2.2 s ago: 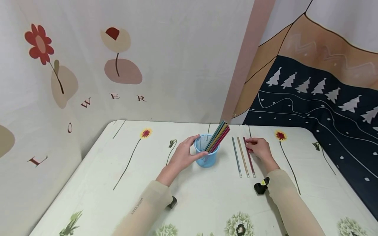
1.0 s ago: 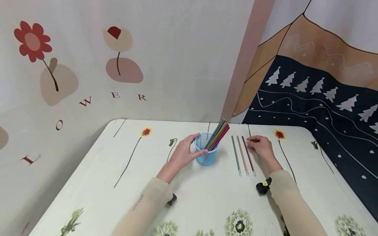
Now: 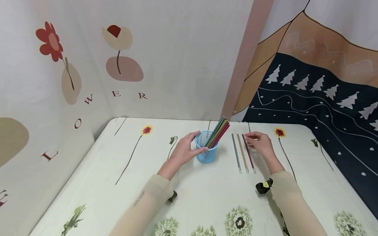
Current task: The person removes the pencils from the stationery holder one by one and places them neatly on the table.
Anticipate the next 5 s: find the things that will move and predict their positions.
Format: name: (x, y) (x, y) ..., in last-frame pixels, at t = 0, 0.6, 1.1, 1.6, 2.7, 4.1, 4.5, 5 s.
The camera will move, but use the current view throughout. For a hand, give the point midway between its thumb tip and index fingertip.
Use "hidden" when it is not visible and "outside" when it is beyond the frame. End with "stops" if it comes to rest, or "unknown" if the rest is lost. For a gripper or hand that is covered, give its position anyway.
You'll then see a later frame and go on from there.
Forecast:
right hand: (241, 137) (237, 136) (233, 135) (230, 132) (223, 131) (218, 134) (219, 132) (221, 130)

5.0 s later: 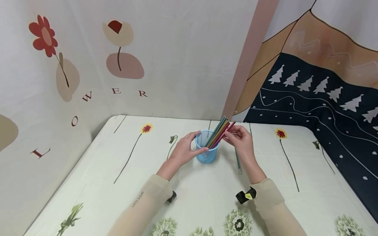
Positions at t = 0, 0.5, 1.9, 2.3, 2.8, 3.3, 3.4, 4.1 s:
dark pink pencil: (221, 137) (224, 135) (233, 127) (241, 125) (251, 128) (259, 129) (260, 130) (266, 140)
right hand: (222, 130) (225, 128) (238, 117) (245, 114) (253, 114) (258, 115) (259, 116) (264, 124)

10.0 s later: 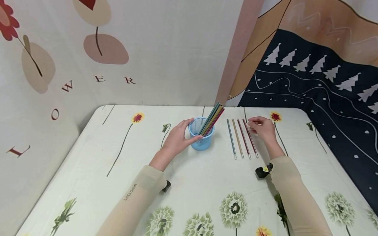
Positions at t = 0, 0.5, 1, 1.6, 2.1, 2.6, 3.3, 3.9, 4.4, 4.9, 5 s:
dark pink pencil: (212, 123) (212, 123) (212, 123) (212, 123) (212, 123) (212, 124) (213, 123) (216, 119) (219, 116) (224, 112) (225, 111)
right hand: (245, 121) (242, 120) (232, 120) (219, 116) (215, 116) (213, 116) (214, 115) (218, 111) (222, 107) (226, 103) (227, 102)

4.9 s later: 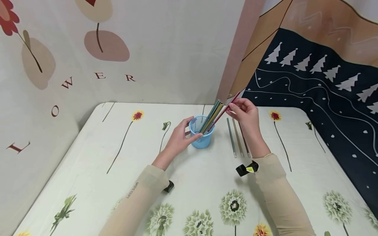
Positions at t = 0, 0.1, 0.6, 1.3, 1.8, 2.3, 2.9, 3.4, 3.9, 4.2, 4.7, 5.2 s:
dark pink pencil: (225, 110) (226, 110) (229, 108) (234, 109) (239, 113) (244, 114) (251, 119) (259, 122) (262, 124) (263, 125) (262, 129) (261, 132)
right hand: (227, 102) (227, 101) (231, 98) (237, 96) (242, 98) (246, 101) (252, 103) (256, 105) (259, 108) (259, 110) (258, 114) (257, 117)

